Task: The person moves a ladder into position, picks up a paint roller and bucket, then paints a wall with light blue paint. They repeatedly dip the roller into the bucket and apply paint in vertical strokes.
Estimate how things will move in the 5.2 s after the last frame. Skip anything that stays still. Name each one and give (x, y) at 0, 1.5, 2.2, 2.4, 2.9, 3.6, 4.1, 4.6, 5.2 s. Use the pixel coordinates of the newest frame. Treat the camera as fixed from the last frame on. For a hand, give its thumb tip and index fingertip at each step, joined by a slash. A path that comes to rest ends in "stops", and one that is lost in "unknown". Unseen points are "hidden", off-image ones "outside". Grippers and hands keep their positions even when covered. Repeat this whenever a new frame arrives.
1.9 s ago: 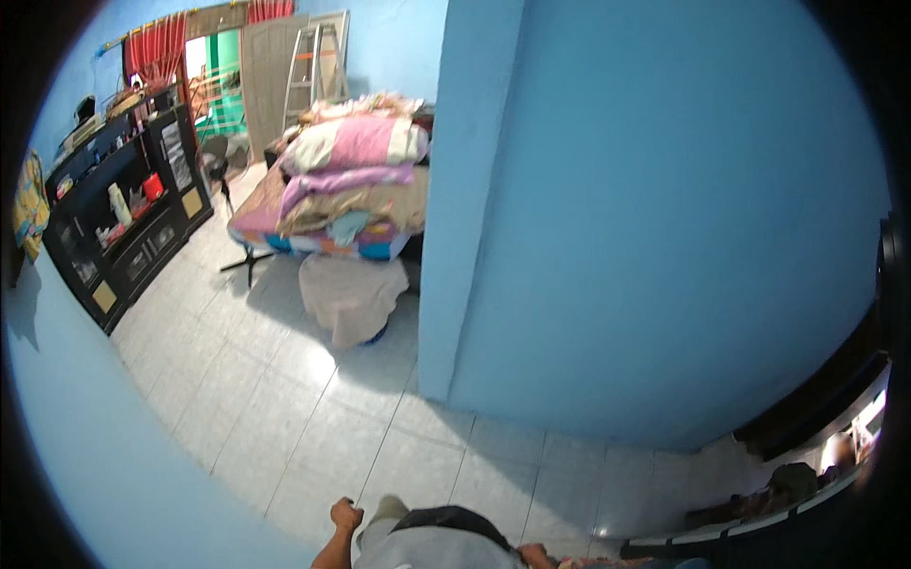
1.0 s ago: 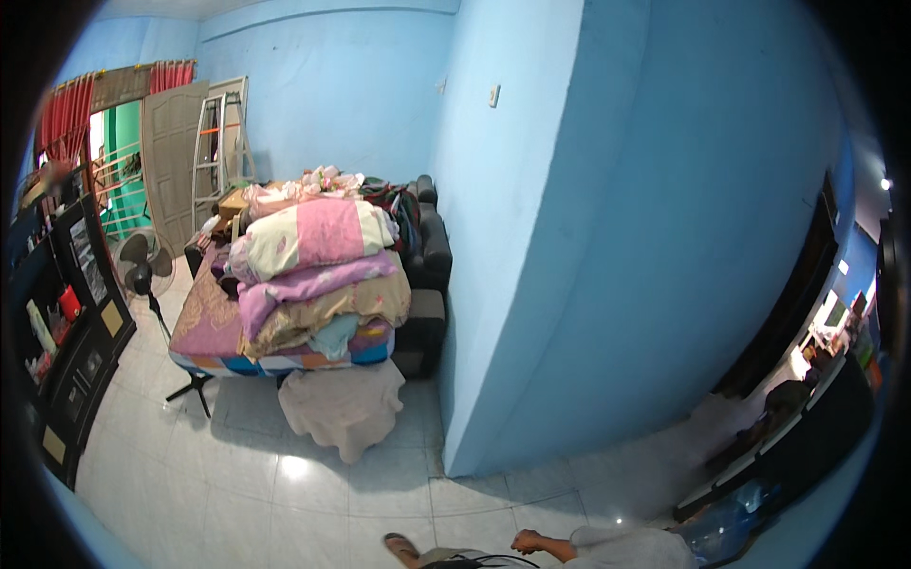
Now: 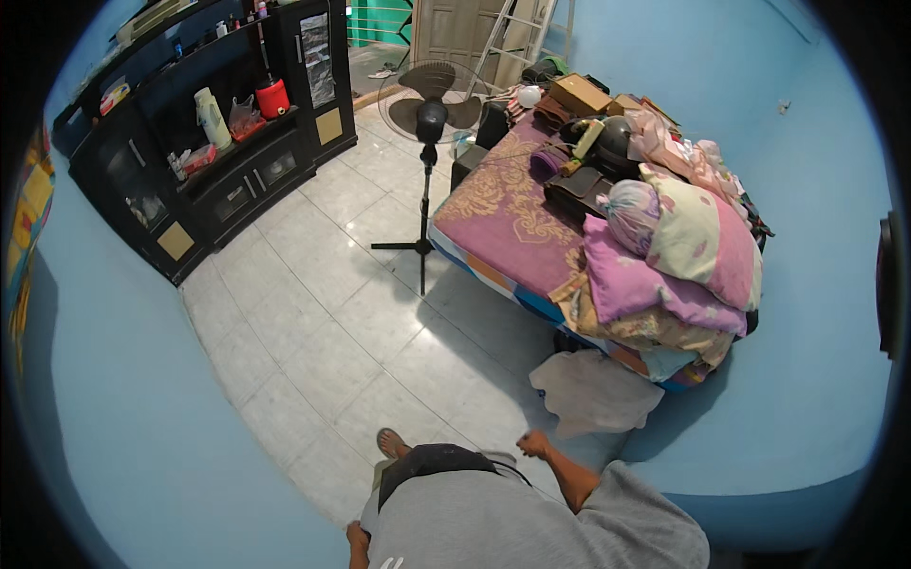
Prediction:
long paint roller with orange handle: hidden (464, 136) (464, 136) (464, 136) (464, 136) (464, 136) (459, 136) (445, 124) (422, 127)
left hand: (366, 524)/(363, 523) (263, 203)/(261, 199) (300, 134)/(301, 135) (320, 123)/(321, 124) (390, 83)/(390, 85) (460, 108)/(465, 110) (464, 121)/(466, 122) (448, 107)/(449, 111) (446, 116)/(449, 122)
right hand: (515, 442)/(517, 444) (355, 252)/(357, 261) (357, 183)/(358, 187) (377, 168)/(374, 171) (429, 111)/(428, 113) (433, 108)/(431, 112) (432, 116)/(428, 120) (439, 104)/(436, 109) (429, 104)/(428, 104)

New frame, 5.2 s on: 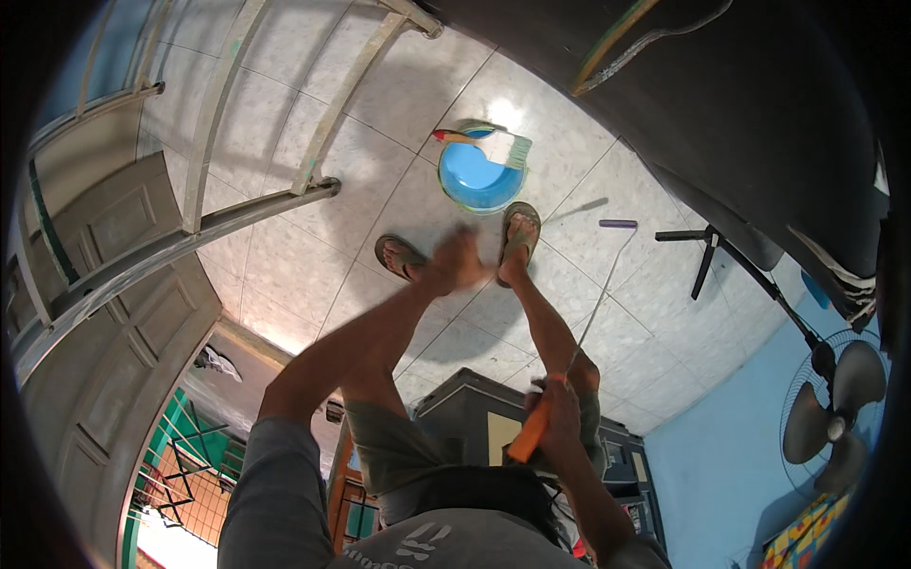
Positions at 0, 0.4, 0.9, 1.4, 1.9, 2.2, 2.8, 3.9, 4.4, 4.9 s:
long paint roller with orange handle: (585, 334) (586, 333) (595, 341) (624, 327) (641, 301) (477, 332) (220, 367) (203, 439) (222, 416) (228, 455)
white paintbrush: (488, 144) (490, 144) (479, 136) (421, 232) (328, 392) (321, 440) (278, 468) (271, 477) (267, 492) (281, 497)
left hand: (492, 274)/(488, 246) (457, 150)/(461, 125) (451, 146)/(448, 135) (426, 255)/(417, 253) (345, 415)/(355, 418) (337, 457)/(340, 455) (284, 474)/(289, 469) (271, 481)/(271, 476) (270, 495)/(269, 492) (279, 498)/(279, 496)
right hand: (550, 378)/(549, 378) (563, 407)/(567, 404) (570, 415)/(572, 410) (601, 423)/(607, 412) (673, 466)/(679, 460) (514, 473)/(521, 470) (232, 401)/(226, 392) (198, 448)/(196, 445) (218, 420)/(213, 413) (230, 466)/(229, 465)

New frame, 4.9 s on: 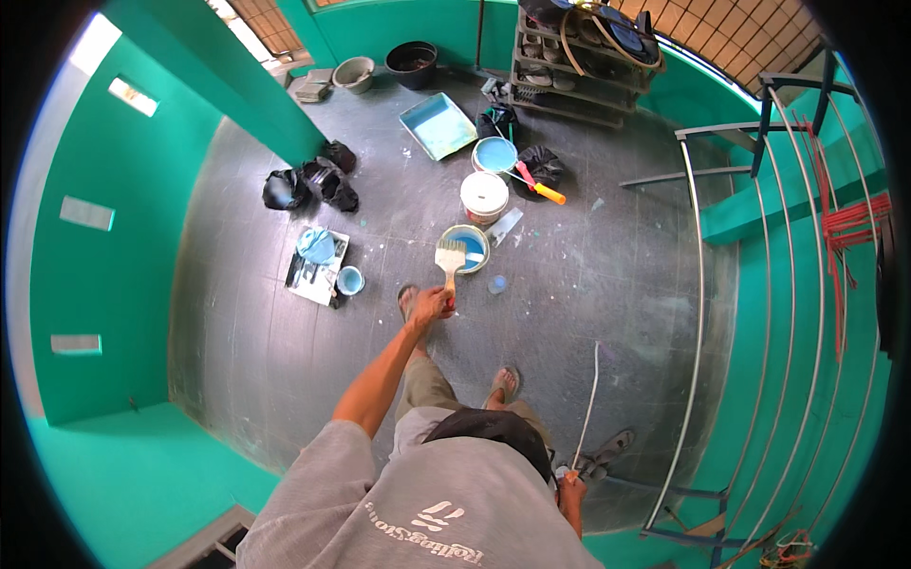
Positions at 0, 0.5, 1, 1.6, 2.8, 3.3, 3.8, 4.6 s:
long paint roller with orange handle: (585, 424) (503, 464) (455, 498) (444, 474) (421, 460) (429, 495) (429, 539) outside
white paintbrush: (450, 262) (466, 186) (487, 167) (487, 170) hidden hidden hidden hidden
left hand: (450, 291)/(453, 297) (459, 207)/(458, 212) (481, 181)/(481, 185) (480, 182)/(480, 185) (792, 450)/(804, 425) unknown
right hand: (561, 480)/(561, 482) (450, 504)/(454, 502) (362, 534)/(379, 533) (371, 502)/(375, 511) (378, 451)/(360, 446) (406, 472)/(391, 458) (432, 512)/(425, 502) outside

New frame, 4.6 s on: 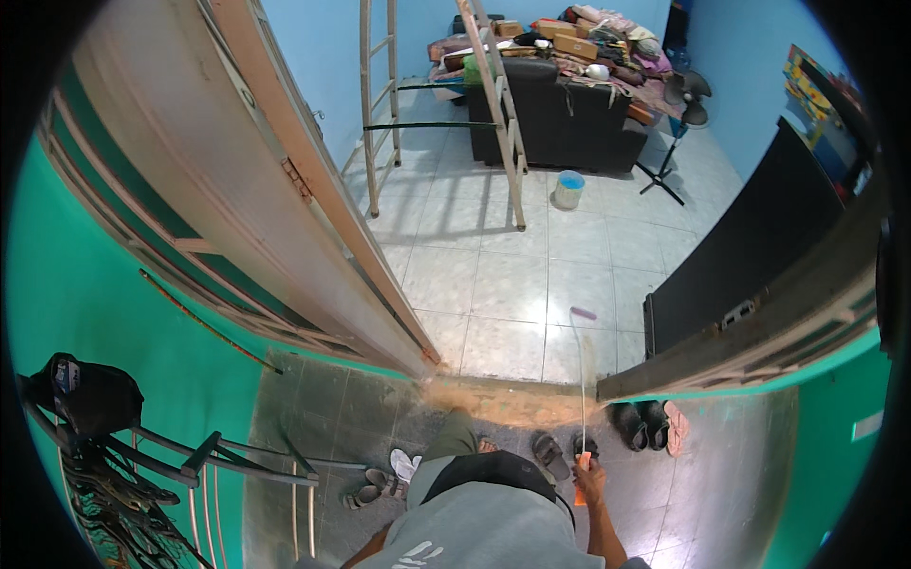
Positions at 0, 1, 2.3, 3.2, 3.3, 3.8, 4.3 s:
long paint roller with orange handle: (584, 401) (626, 248) (657, 170) (652, 174) (646, 167) (589, 146) (562, 162)
small bucket of blue paint: (568, 191) (568, 191) (568, 191) (571, 185) (570, 179) (585, 156) (572, 167)
left hand: (398, 507)/(394, 510) (491, 202)/(488, 201) (580, 184)/(580, 187) (565, 182)/(567, 185) (567, 176)/(568, 180) (575, 150)/(584, 159) (571, 167)/(575, 169)
right hand: (575, 466)/(577, 464) (617, 277)/(617, 278) (668, 169)/(668, 173) (674, 166)/(673, 166) (675, 159)/(673, 159) (646, 139)/(638, 143) (598, 154)/(595, 162)

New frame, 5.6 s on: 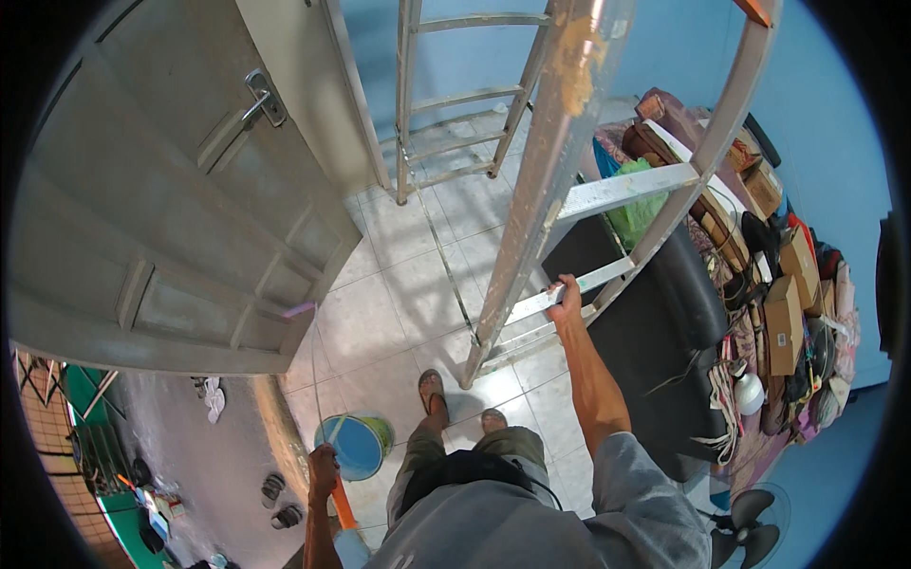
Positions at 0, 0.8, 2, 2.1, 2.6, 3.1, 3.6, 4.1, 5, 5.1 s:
long paint roller with orange handle: (319, 413) (296, 370) (285, 286) (288, 270) (336, 191) (379, 138) (441, 100) (500, 83) (556, 117) (555, 122)
small bucket of blue paint: (354, 445) (323, 410) (297, 348) (293, 326) (316, 226) (361, 157) (419, 116) (488, 91) (504, 112) (502, 116)
aluminium stepladder: (576, 185) (618, 250) (495, 187) stops
left hand: (327, 446)/(335, 454) (297, 401)/(304, 409) (282, 316)/(287, 327) (286, 295)/(290, 307) (323, 210)/(324, 223) (372, 150)/(369, 163) (434, 111)/(431, 123) (496, 94)/(492, 103) (505, 119)/(502, 122) (503, 122)/(500, 125)
right hand: (562, 276)/(566, 283) (568, 381)/(569, 384) (551, 518)/(549, 510) (518, 507)/(514, 504) (415, 443)/(408, 451) (379, 358)/(364, 365) (407, 150)/(419, 164) (477, 104)/(475, 109) (567, 117)/(572, 122) (569, 120)/(573, 124)

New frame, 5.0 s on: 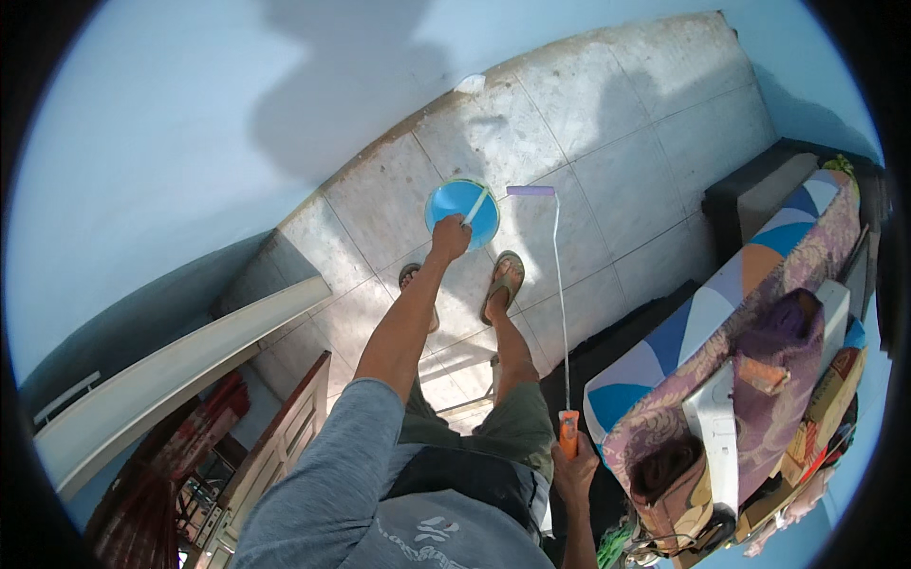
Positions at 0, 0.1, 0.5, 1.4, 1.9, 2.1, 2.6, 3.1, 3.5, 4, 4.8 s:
long paint roller with orange handle: (565, 327) (563, 326) (552, 320) (493, 267) (483, 249) (483, 250) (484, 267) (475, 275) (483, 295) (495, 351) (310, 197)
left hand: (468, 228)/(463, 224) (467, 220)/(462, 217) (461, 219)/(458, 214) (342, 387)/(328, 380) (369, 444)/(356, 438) (370, 445)/(357, 439) (360, 437)/(347, 430) (340, 424)/(327, 416) (326, 411)/(313, 402) (326, 400)/(310, 386) (302, 413)/(287, 403)
right hand: (558, 446)/(570, 434) (562, 442)/(574, 429) (569, 441)/(581, 423) (528, 341)/(538, 319) (519, 312)/(527, 294) (522, 315)/(526, 297) (512, 336)/(516, 312) (505, 347)/(515, 332) (509, 360)/(519, 353) (543, 445)/(557, 429) (477, 421)/(493, 394)

